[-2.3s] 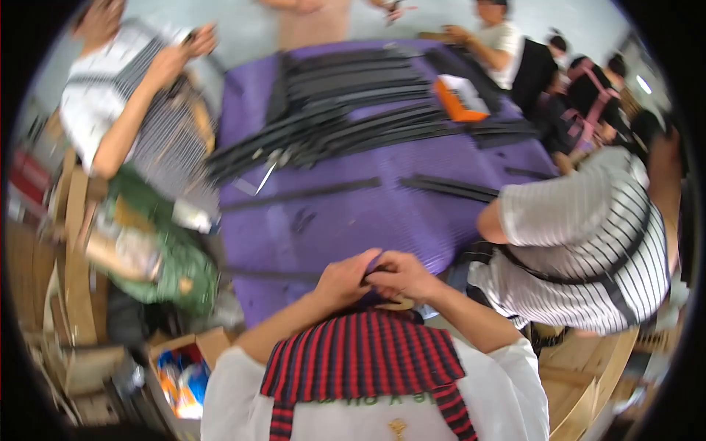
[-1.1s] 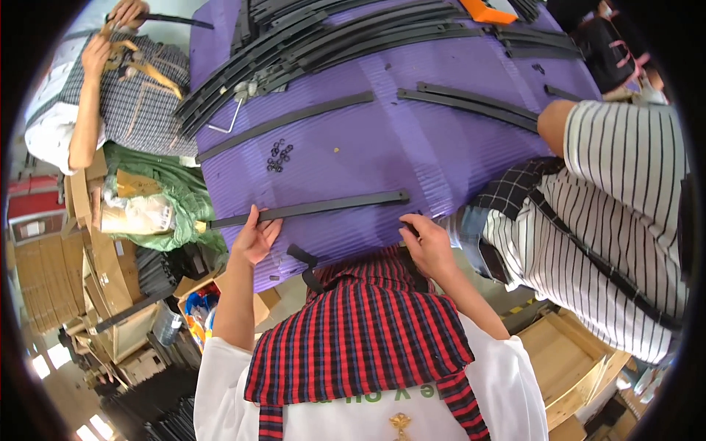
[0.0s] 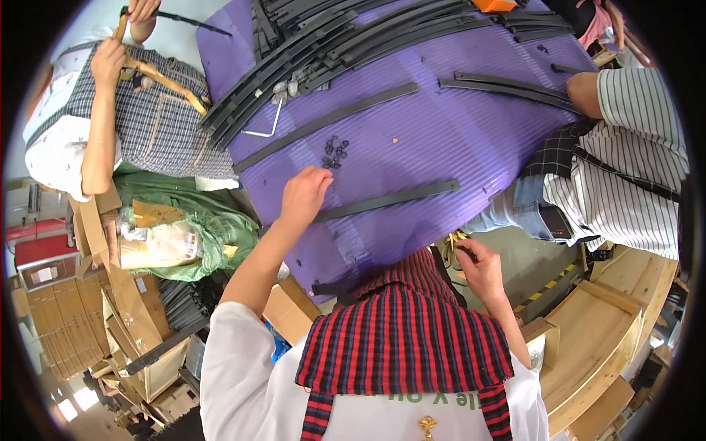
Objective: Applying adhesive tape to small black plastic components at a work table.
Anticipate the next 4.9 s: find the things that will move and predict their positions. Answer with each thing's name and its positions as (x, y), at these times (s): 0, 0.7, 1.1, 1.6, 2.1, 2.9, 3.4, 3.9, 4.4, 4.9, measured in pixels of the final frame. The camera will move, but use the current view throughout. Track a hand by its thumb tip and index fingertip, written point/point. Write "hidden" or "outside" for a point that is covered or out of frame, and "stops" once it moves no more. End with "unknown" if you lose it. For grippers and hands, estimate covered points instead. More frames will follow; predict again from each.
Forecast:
black adhesive tape with yellow backing: (463, 250) (464, 265) (464, 225) (469, 230) (460, 251) (456, 251) (454, 249) (438, 260) (460, 243) (453, 253)
small black plastic ring: hidden (336, 162) (440, 197) (449, 184) (446, 184) (448, 186) (448, 185) (456, 183) stops
left hand: (331, 180)/(328, 175) (335, 164)/(331, 159) (437, 189)/(439, 196) (445, 188)/(447, 181) (443, 189)/(443, 174) (441, 189)/(443, 180) (440, 188)/(442, 179) (449, 253)/(454, 236) (458, 251)/(462, 217) (449, 246)/(453, 239)
right hand: (462, 251)/(461, 246) (458, 265)/(459, 258) (454, 226)/(461, 210) (460, 229)/(464, 218) (453, 250)/(456, 244) (449, 250)/(451, 245) (447, 249)/(449, 244) (445, 258)/(456, 231) (461, 269)/(475, 227) (452, 262)/(454, 257)

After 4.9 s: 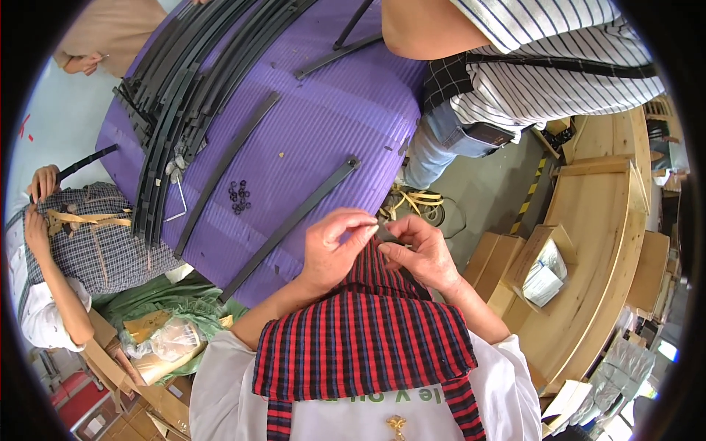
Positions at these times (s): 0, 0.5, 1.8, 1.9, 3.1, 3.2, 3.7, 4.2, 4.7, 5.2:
long black plastic strip: (288, 225) (288, 225) hidden hidden (312, 210) (311, 211) (312, 212) (344, 178) hidden hidden
black adhesive tape with yellow backing: (381, 233) (374, 225) (376, 215) (376, 214) (359, 169) (358, 170) (359, 169) (359, 168) (359, 180) (359, 168)
left hand: (372, 229)/(372, 220) (362, 213)/(357, 198) (351, 167)/(346, 156) (349, 169)/(344, 157) (350, 156)/(344, 159) (350, 156)/(344, 159) (351, 155)/(344, 158) (351, 157)/(345, 158) (351, 172)/(350, 164) (352, 173)/(349, 154)
right hand: (386, 242)/(387, 235) (380, 234)/(381, 241) (382, 222)/(381, 229) (383, 221)/(382, 228) (363, 176)/(364, 186) (363, 175)/(364, 186) (364, 175)/(366, 185) (364, 175)/(366, 185) (362, 177)/(367, 185) (362, 169)/(364, 180)

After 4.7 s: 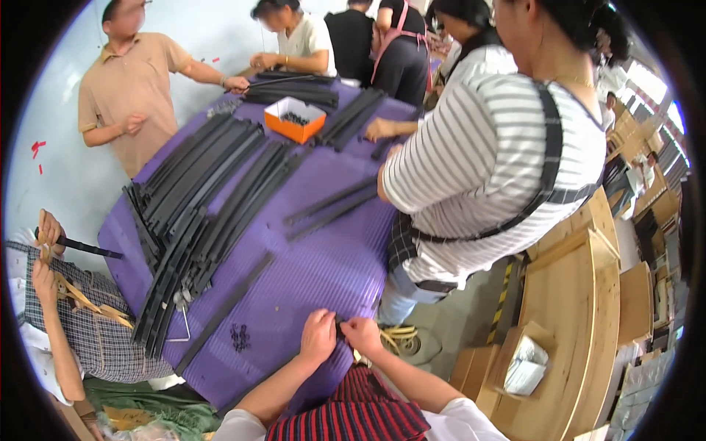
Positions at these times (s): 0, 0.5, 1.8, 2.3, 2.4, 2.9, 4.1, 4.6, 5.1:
long black plastic strip: hidden hidden (235, 407) (251, 402) (250, 400) (292, 372) (292, 393) (316, 367) (315, 366)
black adhesive tape with yellow backing: (340, 326) (340, 318) (347, 363) (319, 366) (317, 361) (310, 370) (321, 366) (334, 358) (324, 346)
left hand: (334, 321)/(332, 314) (335, 322)/(332, 307) (311, 384)/(290, 365) (317, 371)/(300, 363) (316, 367)/(299, 359) (302, 387)/(302, 387) (283, 370)/(311, 392) (299, 365)/(320, 375) (317, 373)/(311, 366)
right hand: (343, 324)/(346, 330) (342, 319)/(344, 327) (341, 337)/(338, 341) (306, 388)/(303, 361) (304, 383)/(302, 358) (306, 384)/(296, 370) (310, 394)/(308, 365) (318, 383)/(317, 355) (316, 353)/(315, 342)

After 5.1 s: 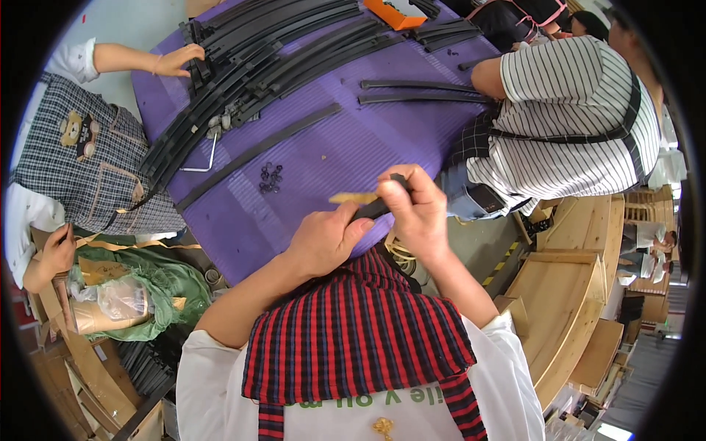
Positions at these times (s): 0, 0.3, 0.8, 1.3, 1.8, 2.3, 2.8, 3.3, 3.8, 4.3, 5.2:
long black plastic strip: (370, 209) (369, 212) (369, 212) (359, 212) (331, 216) (315, 218) (313, 239) (310, 239) (308, 208) (282, 204) (249, 148)
black adhesive tape with yellow backing: (397, 184) (410, 201) (407, 201) (398, 189) (402, 174) (397, 169) (405, 174) (413, 177) (425, 167) (436, 177) (416, 219)
left hand: (369, 220)/(354, 218) (363, 216)/(352, 236) (361, 222)/(359, 225) (349, 212)/(349, 240) (339, 181)/(340, 222) (339, 169)/(335, 221) (350, 187)/(340, 239) (302, 253)/(294, 233) (307, 220)/(296, 208) (288, 217)/(277, 204) (249, 158)/(239, 150)
right hand: (385, 190)/(388, 176) (384, 226)/(393, 191) (376, 223)/(392, 189) (372, 218)/(382, 186) (373, 198)/(379, 173) (375, 199)/(376, 166) (389, 211)/(390, 164) (397, 191)/(403, 167) (416, 170)/(416, 160) (427, 179)/(428, 172) (406, 223)/(408, 217)

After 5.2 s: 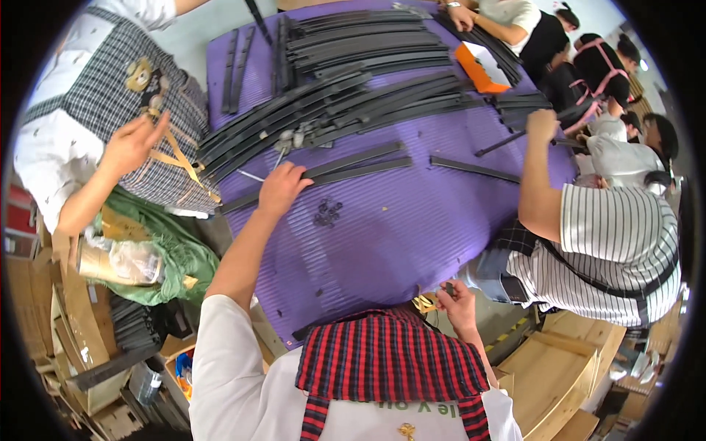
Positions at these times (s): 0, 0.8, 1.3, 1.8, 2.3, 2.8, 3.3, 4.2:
long black plastic strip: (320, 180) (320, 180) (326, 189) (350, 250) (347, 258) (408, 263) stops
black adhesive tape with yellow backing: (448, 290) (436, 297) (429, 299) (489, 306) (497, 302) (447, 290) (436, 266) (418, 229)
left hand: (313, 183)/(304, 171) (312, 187)/(304, 174) (310, 199)/(308, 187) (328, 261)/(325, 245) (325, 262)/(321, 248) (317, 228)/(316, 221) (307, 216)/(304, 212) (343, 242)/(340, 239)
right hand: (439, 292)/(442, 286) (426, 298)/(429, 294) (423, 300)/(425, 295) (481, 305)/(485, 298) (492, 303)/(495, 295) (446, 298)/(448, 287) (446, 302)/(451, 292) (414, 238)/(420, 227)

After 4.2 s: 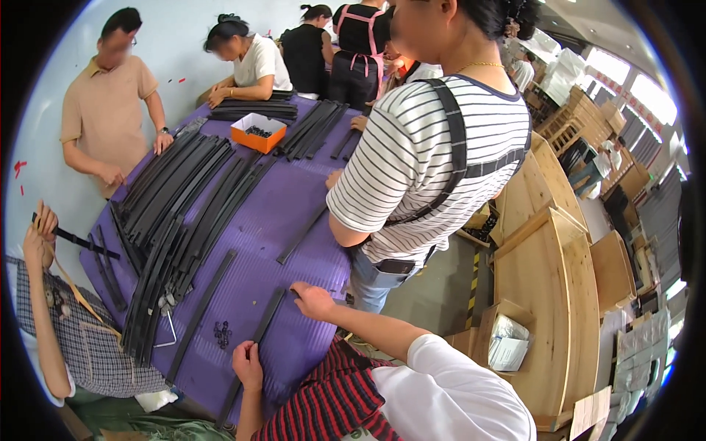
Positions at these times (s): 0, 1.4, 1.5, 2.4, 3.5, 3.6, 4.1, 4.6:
black adhesive tape with yellow backing: (293, 292) (351, 317) (359, 317) (369, 323) (364, 321) (366, 324) (351, 331) (353, 333)
small black plastic ring: (249, 346) hidden hidden (280, 307) hidden hidden (283, 305) (289, 310)
left hand: (253, 344)/(251, 344) (279, 319)/(278, 319) (278, 316)/(276, 315) (279, 311)/(275, 307) (293, 310)/(289, 305) (297, 313)/(293, 307) (287, 314)/(278, 306) (288, 320)/(280, 313)
right hand: (297, 301)/(294, 289) (345, 324)/(345, 319) (352, 323)/(353, 319) (363, 329)/(363, 325) (357, 327)/(359, 323) (358, 330)/(359, 325) (346, 337)/(345, 332) (348, 339)/(347, 335)

